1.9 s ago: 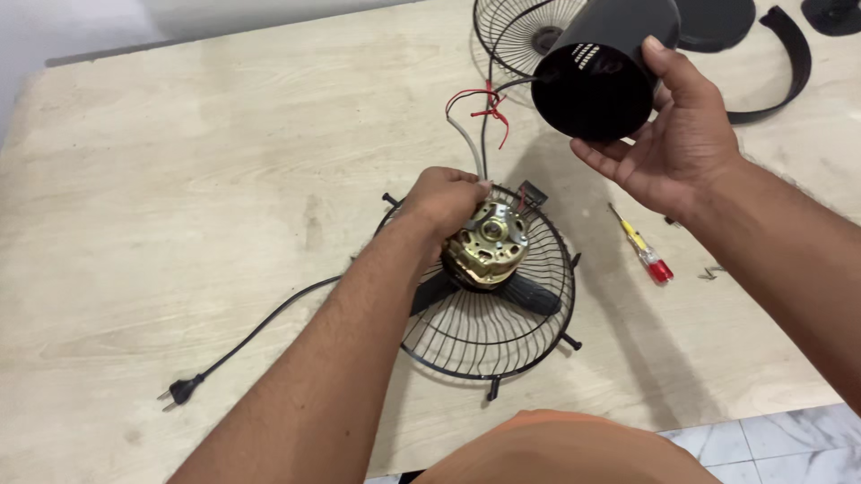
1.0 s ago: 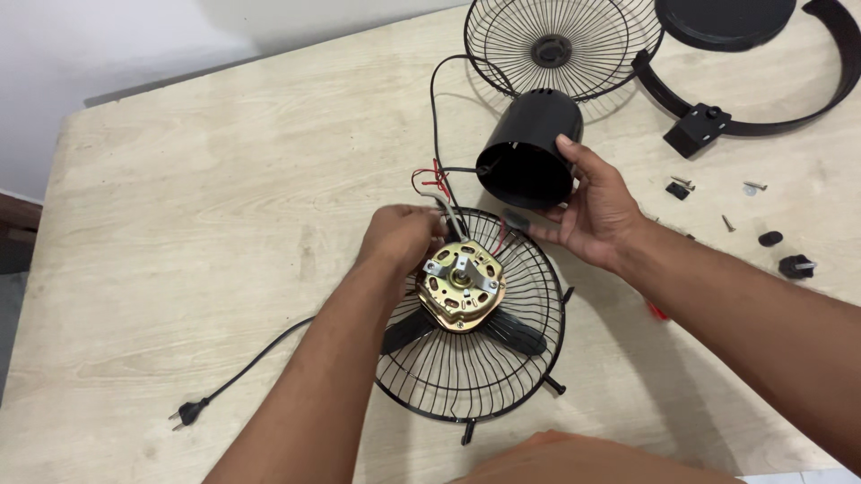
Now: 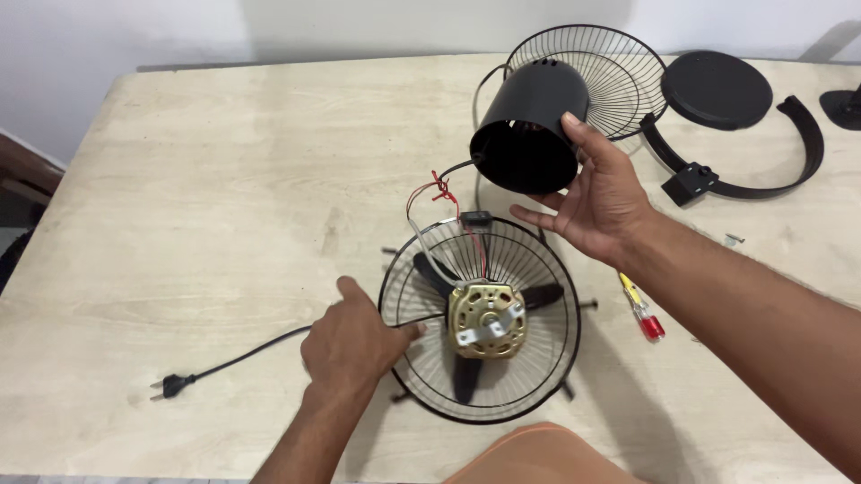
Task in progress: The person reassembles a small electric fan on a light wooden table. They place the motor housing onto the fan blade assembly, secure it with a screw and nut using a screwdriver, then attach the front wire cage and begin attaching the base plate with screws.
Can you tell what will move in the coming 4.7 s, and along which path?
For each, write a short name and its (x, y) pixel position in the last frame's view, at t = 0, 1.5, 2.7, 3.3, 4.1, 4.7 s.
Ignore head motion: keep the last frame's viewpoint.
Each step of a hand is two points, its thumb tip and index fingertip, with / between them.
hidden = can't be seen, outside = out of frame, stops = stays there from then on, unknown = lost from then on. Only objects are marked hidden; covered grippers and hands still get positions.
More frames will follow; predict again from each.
black motor housing: (529, 125) (583, 174) (562, 157) (606, 179) (561, 244) (572, 193)
fan motor with blades and wire cage: (479, 320) (506, 307) (495, 324) (499, 335) (495, 332) (491, 326)
left hand: (424, 331)/(352, 307) (453, 276)/(436, 255) (490, 315)/(475, 293) (444, 322)/(444, 294) (464, 315)/(468, 300) (462, 297)/(471, 294)
right hand: (567, 119)/(542, 130) (609, 188)/(604, 178) (592, 189)/(583, 155) (626, 223)/(625, 172) (557, 313)/(582, 223) (572, 242)/(583, 204)

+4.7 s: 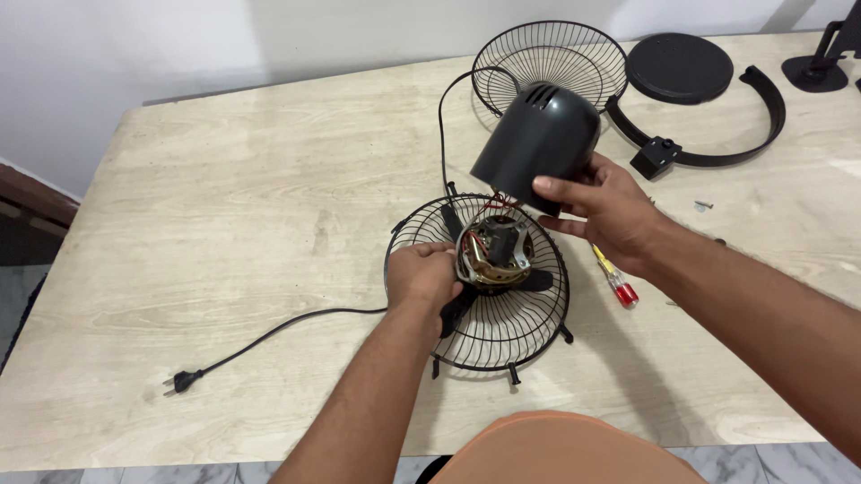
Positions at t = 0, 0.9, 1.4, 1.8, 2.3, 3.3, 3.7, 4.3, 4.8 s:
black motor housing: (535, 147) (516, 224) (509, 236) (502, 235) (502, 235) (466, 198) (450, 191) (433, 203) (453, 208)
fan motor with blades and wire cage: (479, 280) (475, 278) (477, 271) (477, 271) (477, 271) (477, 271) (494, 270) (477, 267) (482, 268)
left hand: (450, 254)/(458, 251) (455, 248)/(469, 252) (463, 260)/(471, 245) (488, 230)/(466, 243) (484, 234)/(468, 248) (437, 187)/(436, 203) (399, 174)/(411, 191) (367, 187)/(394, 205) (388, 205)/(428, 207)
right hand: (537, 187)/(551, 160) (518, 286)/(542, 185) (506, 294)/(534, 196) (503, 296)/(530, 193) (493, 295)/(526, 198) (536, 263)/(548, 205) (516, 255)/(531, 222) (501, 265)/(518, 220) (501, 266)/(519, 215)

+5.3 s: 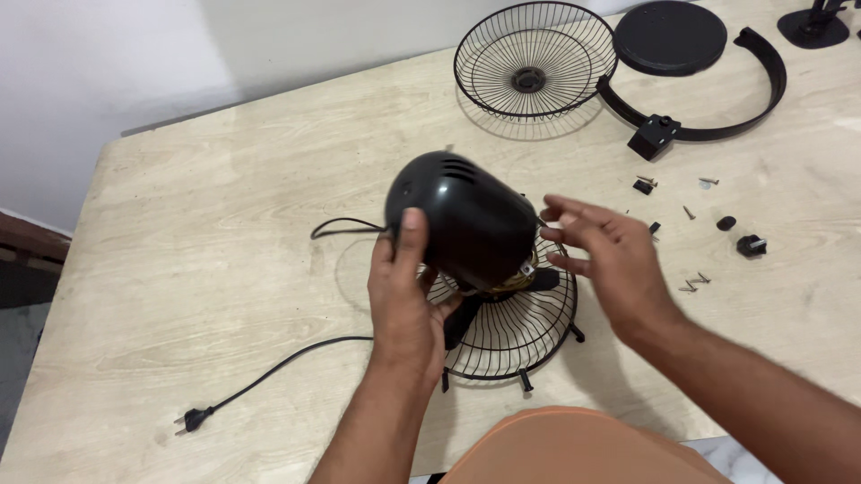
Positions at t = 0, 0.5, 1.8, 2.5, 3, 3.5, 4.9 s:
black motor housing: (460, 222) (506, 237) (488, 241) (486, 245) (487, 247) (484, 242) (497, 231)
fan motor with blades and wire cage: (484, 288) (484, 288) (484, 288) (484, 288) (484, 288) (484, 288) (505, 284)
left hand: (413, 212)/(418, 216) (539, 264)/(461, 210) (502, 258)/(451, 215) (496, 262)/(450, 216) (495, 262)/(446, 228) (490, 250)/(457, 223) (453, 248)/(452, 236)
right hand: (569, 221)/(547, 202) (578, 220)/(538, 239) (536, 229)/(517, 252) (533, 231)/(515, 263) (534, 236)/(522, 256) (524, 229)/(525, 249) (497, 275)/(512, 183)

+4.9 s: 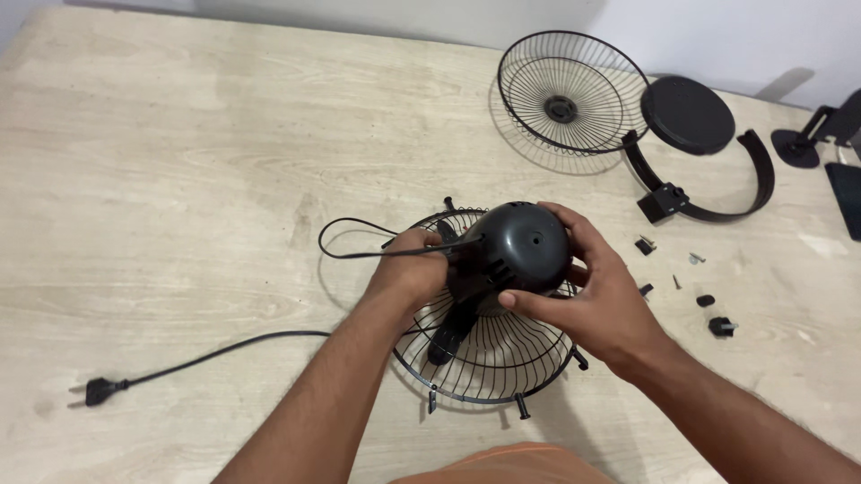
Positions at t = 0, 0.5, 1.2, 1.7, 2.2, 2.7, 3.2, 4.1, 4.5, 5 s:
black motor housing: (513, 255) (490, 255) (497, 259) (496, 265) (504, 269) (507, 261) (513, 279) stops
fan motor with blades and wire cage: (484, 307) (474, 306) (467, 304) stops
left hand: (442, 254)/(440, 240) (422, 282)/(428, 256) (516, 308)/(475, 227) (511, 314)/(473, 239) (504, 312)/(466, 229) (511, 305)/(484, 235) (507, 334)/(454, 244) (622, 284)/(634, 293) (625, 258)/(630, 270) (602, 248)/(616, 259)
right hand: (504, 304)/(537, 211) (476, 312)/(506, 208) (482, 308)/(516, 214) (478, 317)/(512, 214) (479, 316)/(523, 220) (492, 308)/(530, 223) (498, 332)/(548, 224) (680, 303)/(663, 298) (708, 265)/(707, 258) (688, 269)/(686, 259)

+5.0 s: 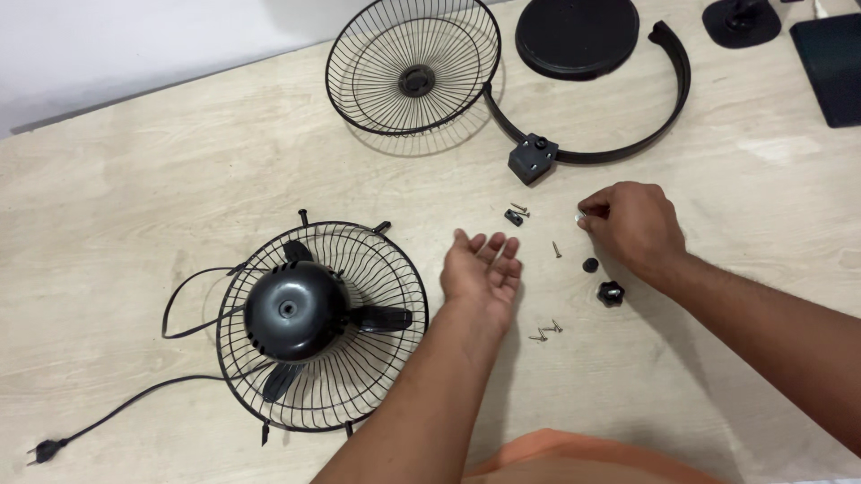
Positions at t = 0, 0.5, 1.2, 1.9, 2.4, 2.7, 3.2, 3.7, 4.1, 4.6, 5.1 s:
silver screw: hidden hidden (476, 325) (471, 343) (468, 343) (468, 337) (475, 317) (477, 315) stops
small silver washer: (579, 218) (586, 224) (584, 231) (580, 241) (577, 236) (575, 234) (573, 238) (572, 234) (571, 237) (568, 244) (560, 248)
left hand: (460, 233)/(486, 238) (445, 246)/(466, 250) (436, 305)/(466, 307) (436, 318)/(464, 320) (435, 317)/(463, 320) (434, 310)/(462, 313) (440, 293)/(469, 295) (442, 291)/(471, 293) (445, 287)/(474, 289) stops
right hand: (583, 222)/(585, 209) (591, 228)/(596, 226) (591, 236)/(598, 232) (582, 245)/(586, 236) (567, 262)/(558, 249) (591, 242)/(581, 235) (576, 242)/(579, 235) (577, 231)/(575, 220) (581, 238)/(581, 234) (572, 245)/(578, 241) (566, 244)/(568, 246)

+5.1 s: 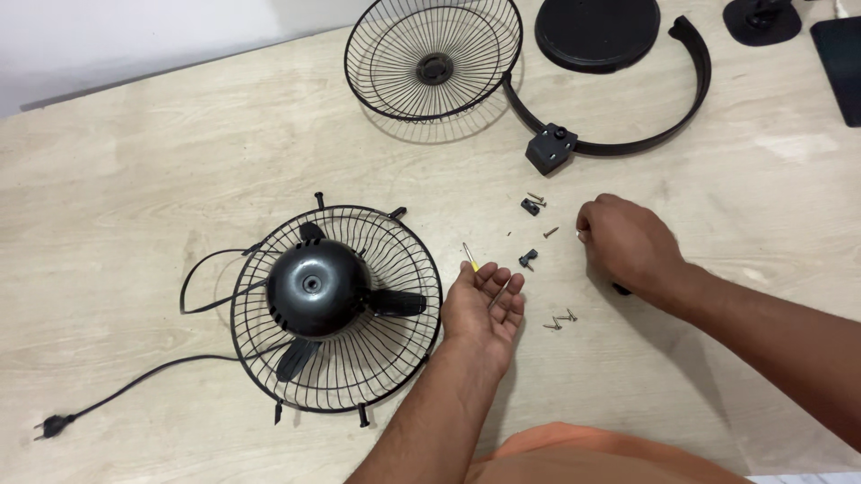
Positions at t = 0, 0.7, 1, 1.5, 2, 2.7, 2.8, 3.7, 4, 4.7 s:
black motor housing: (318, 289) (318, 289) (318, 289) (318, 289) (324, 292) (322, 294) (321, 294) (285, 299) stops
silver screw: (498, 294) (520, 288) (504, 289) (402, 306) (358, 273) (338, 275) (335, 275) (328, 292) (330, 289) (336, 285)
small silver washer: (580, 234) (540, 260) (505, 282) (405, 303) (359, 273) (348, 269) (345, 270) (336, 287) (340, 283) (347, 279)
left hand: (465, 267)/(493, 270) (514, 268)/(521, 263) (499, 290)/(505, 289) (396, 314)/(407, 318) (343, 322)/(295, 267) (323, 295)/(321, 293) (320, 294)/(320, 294) (303, 298)/(314, 302) (309, 299)/(326, 306) (315, 303)/(330, 309)
right hand: (585, 230)/(587, 233) (552, 263)/(550, 255) (514, 289)/(510, 281) (412, 306)/(407, 303) (362, 272)/(369, 276) (351, 273)/(358, 275) (351, 274)/(355, 270) (345, 295)/(347, 283) (345, 293)/(349, 276) (355, 288)/(360, 284)

